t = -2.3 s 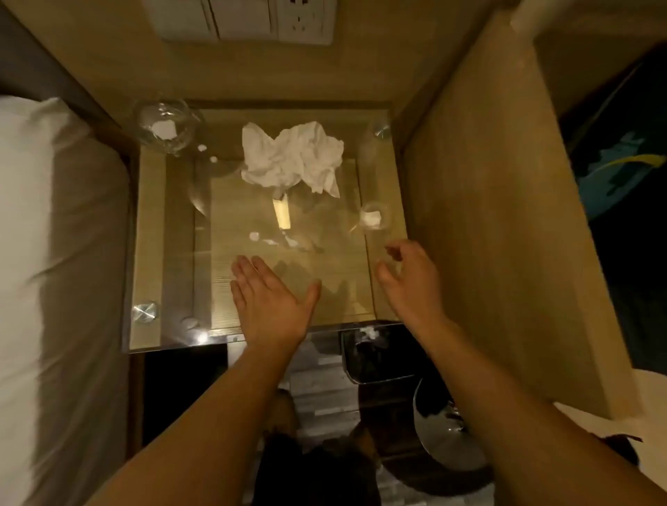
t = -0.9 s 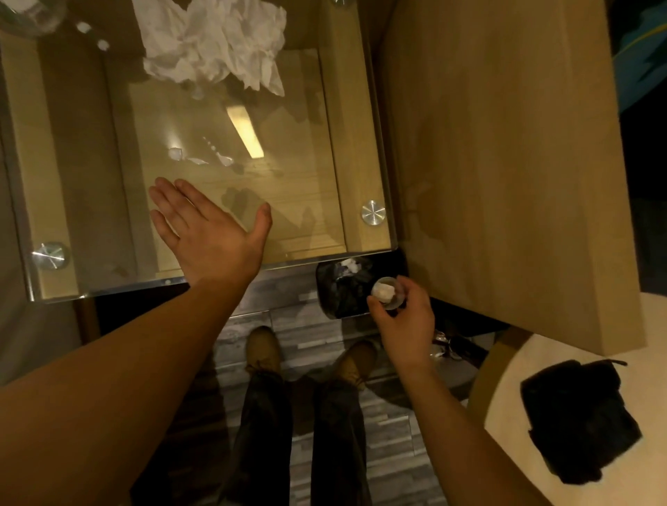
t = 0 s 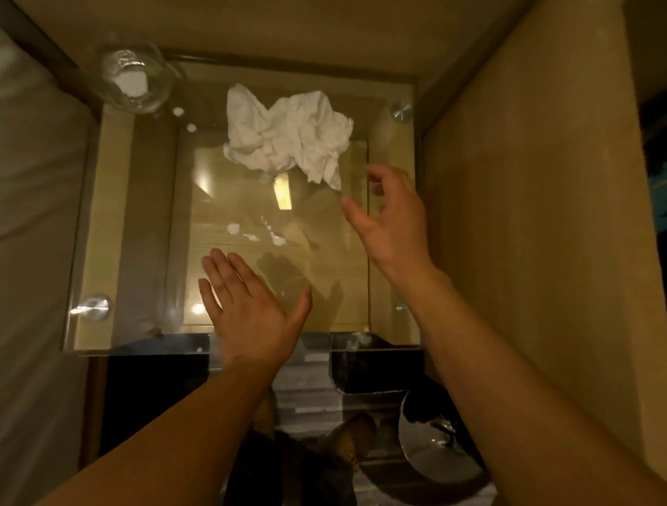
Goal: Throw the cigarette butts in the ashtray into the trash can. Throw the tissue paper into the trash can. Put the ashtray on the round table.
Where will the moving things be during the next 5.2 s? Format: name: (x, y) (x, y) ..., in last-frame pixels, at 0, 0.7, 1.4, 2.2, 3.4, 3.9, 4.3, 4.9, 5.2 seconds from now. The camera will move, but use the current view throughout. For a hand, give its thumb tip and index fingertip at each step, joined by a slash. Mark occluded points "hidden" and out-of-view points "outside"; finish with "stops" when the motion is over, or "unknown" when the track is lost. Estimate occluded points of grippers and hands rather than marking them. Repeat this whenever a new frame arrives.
crumpled white tissue: (323, 136) (334, 163) (405, 389) (363, 352) (363, 352) (363, 352) (363, 352) hidden hidden
crumpled white tissue: (261, 134) (261, 134) (261, 134) (261, 134) (393, 254) (392, 368) (365, 346) stops
left hand: (302, 284)/(225, 257) (302, 285)/(226, 257) (302, 283)/(223, 256) (303, 284)/(225, 256) (303, 284)/(225, 257) (302, 283)/(223, 255) (303, 283)/(222, 254) (171, 277)/(137, 259) (62, 136)/(60, 133)
right hand: (343, 198)/(365, 170) (335, 170)/(332, 168) (409, 394)/(406, 392) (376, 246)/(373, 241) (396, 255)/(405, 265) (410, 381)/(408, 380) (405, 391)/(402, 379) (413, 264)/(414, 290) (242, 101)/(243, 122)

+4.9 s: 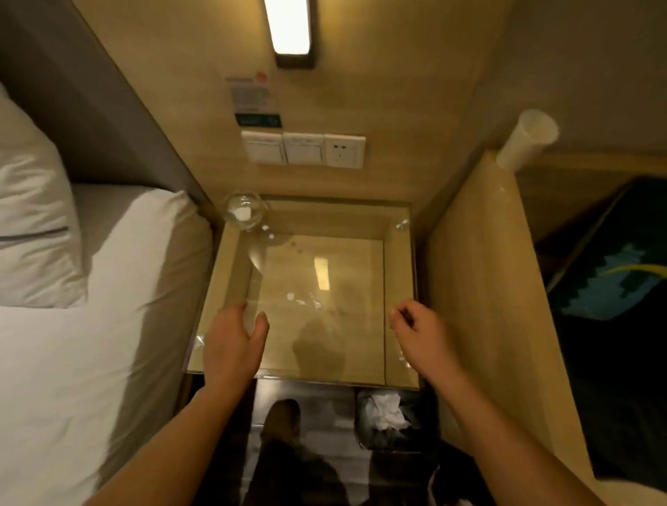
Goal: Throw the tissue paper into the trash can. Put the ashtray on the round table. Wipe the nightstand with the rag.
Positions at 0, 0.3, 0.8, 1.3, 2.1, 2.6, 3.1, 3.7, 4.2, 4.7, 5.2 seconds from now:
round glass ashtray: (244, 211) (244, 211) (246, 212) (248, 212) (381, 329) outside outside outside stops
left hand: (261, 315)/(243, 306) (221, 246)/(216, 243) (221, 209)/(212, 218) (226, 211)/(219, 218) (361, 326)/(355, 320) outside outside outside outside outside outside
right hand: (390, 312)/(391, 326) (304, 228)/(304, 238) (261, 206)/(263, 209) (261, 211)/(258, 209) (409, 351)/(410, 353) outside outside outside outside outside outside

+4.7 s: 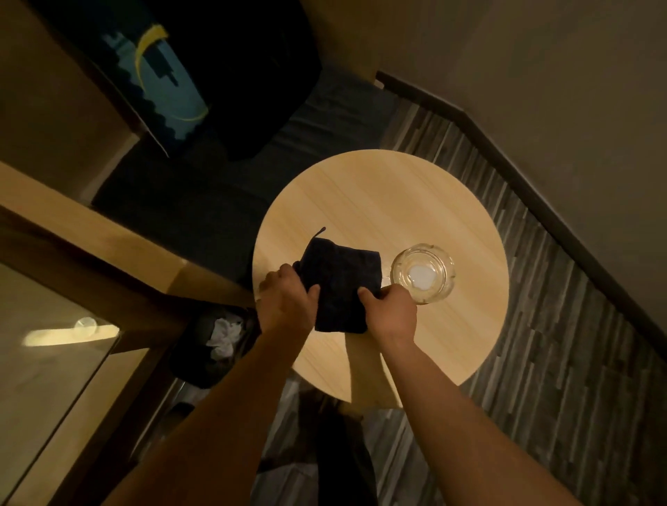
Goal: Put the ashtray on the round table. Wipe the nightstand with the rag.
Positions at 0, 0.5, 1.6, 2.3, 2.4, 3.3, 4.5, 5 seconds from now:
dark cloth rag: (339, 285) (321, 302) outside outside outside outside outside outside
left hand: (315, 283)/(290, 277) (288, 299)/(280, 312) outside outside outside outside outside outside
right hand: (363, 286)/(371, 304) (354, 297)/(359, 310) outside outside outside outside outside outside

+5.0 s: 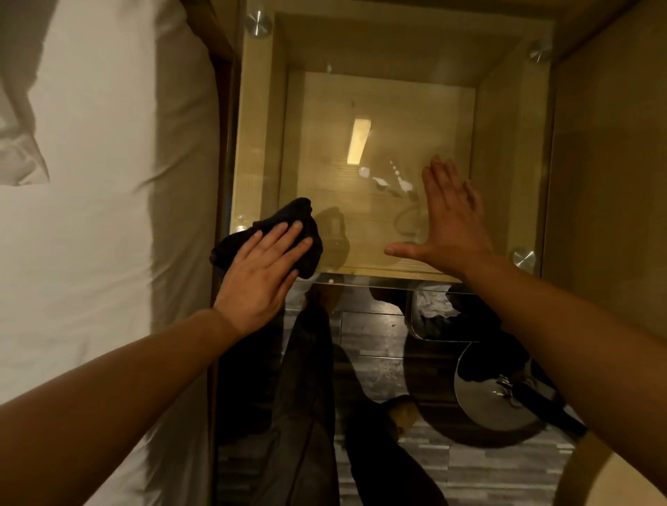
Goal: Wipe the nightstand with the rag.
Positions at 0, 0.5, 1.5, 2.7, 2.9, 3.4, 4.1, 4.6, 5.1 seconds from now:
dark cloth rag: (271, 240) (351, 278) (391, 10) (340, 92) (343, 133) (345, 225) (382, 297) (441, 26) (435, 48)
left hand: (293, 268)/(304, 233) (341, 289)/(357, 268) (297, 145)/(290, 116) (300, 158)/(287, 120) (298, 157)/(287, 118) (299, 155)/(288, 115) (317, 151)/(302, 110) (366, 157)/(353, 115) (364, 159)/(350, 117)
right hand: (382, 243)/(429, 166) (401, 230)/(423, 172) (399, 8)/outside (344, 118)/(323, 70) (350, 154)/(328, 108) (354, 245)/(330, 208) (403, 299)/(357, 283) (443, 47)/(434, 7) (426, 69)/(413, 37)

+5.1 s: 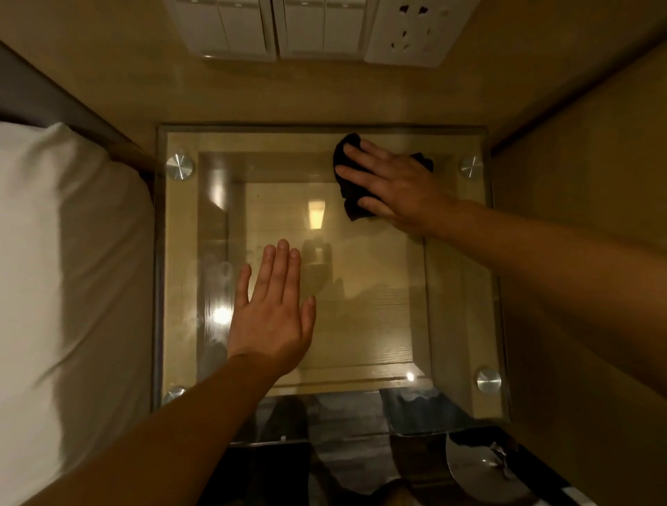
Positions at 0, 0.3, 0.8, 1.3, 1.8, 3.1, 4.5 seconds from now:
dark cloth rag: (367, 177) (369, 245) (378, 359) (388, 445) (465, 270) (445, 247) (519, 495)
left hand: (306, 294)/(288, 251) (308, 292)/(288, 249) (309, 293)/(289, 249) (321, 290)/(294, 244) (391, 298)/(373, 253) (389, 296)/(369, 252) (492, 404)/(481, 332)
right hand: (361, 199)/(344, 166) (365, 265)/(346, 235) (379, 379)/(353, 354) (406, 458)/(371, 453) (480, 295)/(461, 256) (450, 270)/(428, 244) (535, 495)/(524, 461)

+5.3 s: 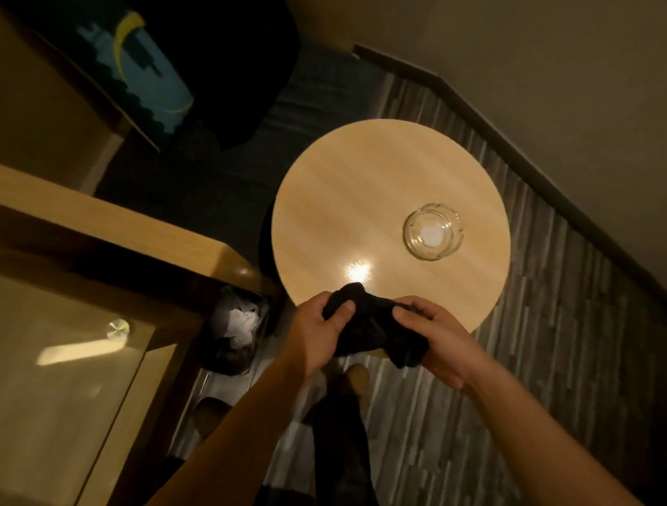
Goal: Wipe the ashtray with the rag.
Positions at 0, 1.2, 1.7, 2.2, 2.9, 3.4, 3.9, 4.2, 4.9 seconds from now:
round glass ashtray: (432, 232) (427, 232) (363, 273) (365, 282) (376, 285) (379, 266) (377, 259) (383, 292) (384, 286)
dark cloth rag: (373, 326) (403, 300) (387, 306) (430, 267) (389, 269) (397, 268) (394, 254) (392, 274) (402, 279)
left hand: (350, 299)/(355, 300) (415, 233)/(403, 224) (342, 279)/(337, 268) (348, 282)/(348, 265) (359, 271)/(372, 252) (364, 271)/(372, 256) (352, 240)/(372, 237) (342, 240)/(369, 251) (352, 248)/(374, 254)
right hand: (392, 310)/(386, 311) (458, 246)/(460, 251) (395, 301)/(414, 300) (424, 259)/(423, 271) (379, 272)/(381, 245) (394, 256)/(394, 261) (398, 242)/(398, 252) (389, 270)/(389, 259) (399, 270)/(399, 275)

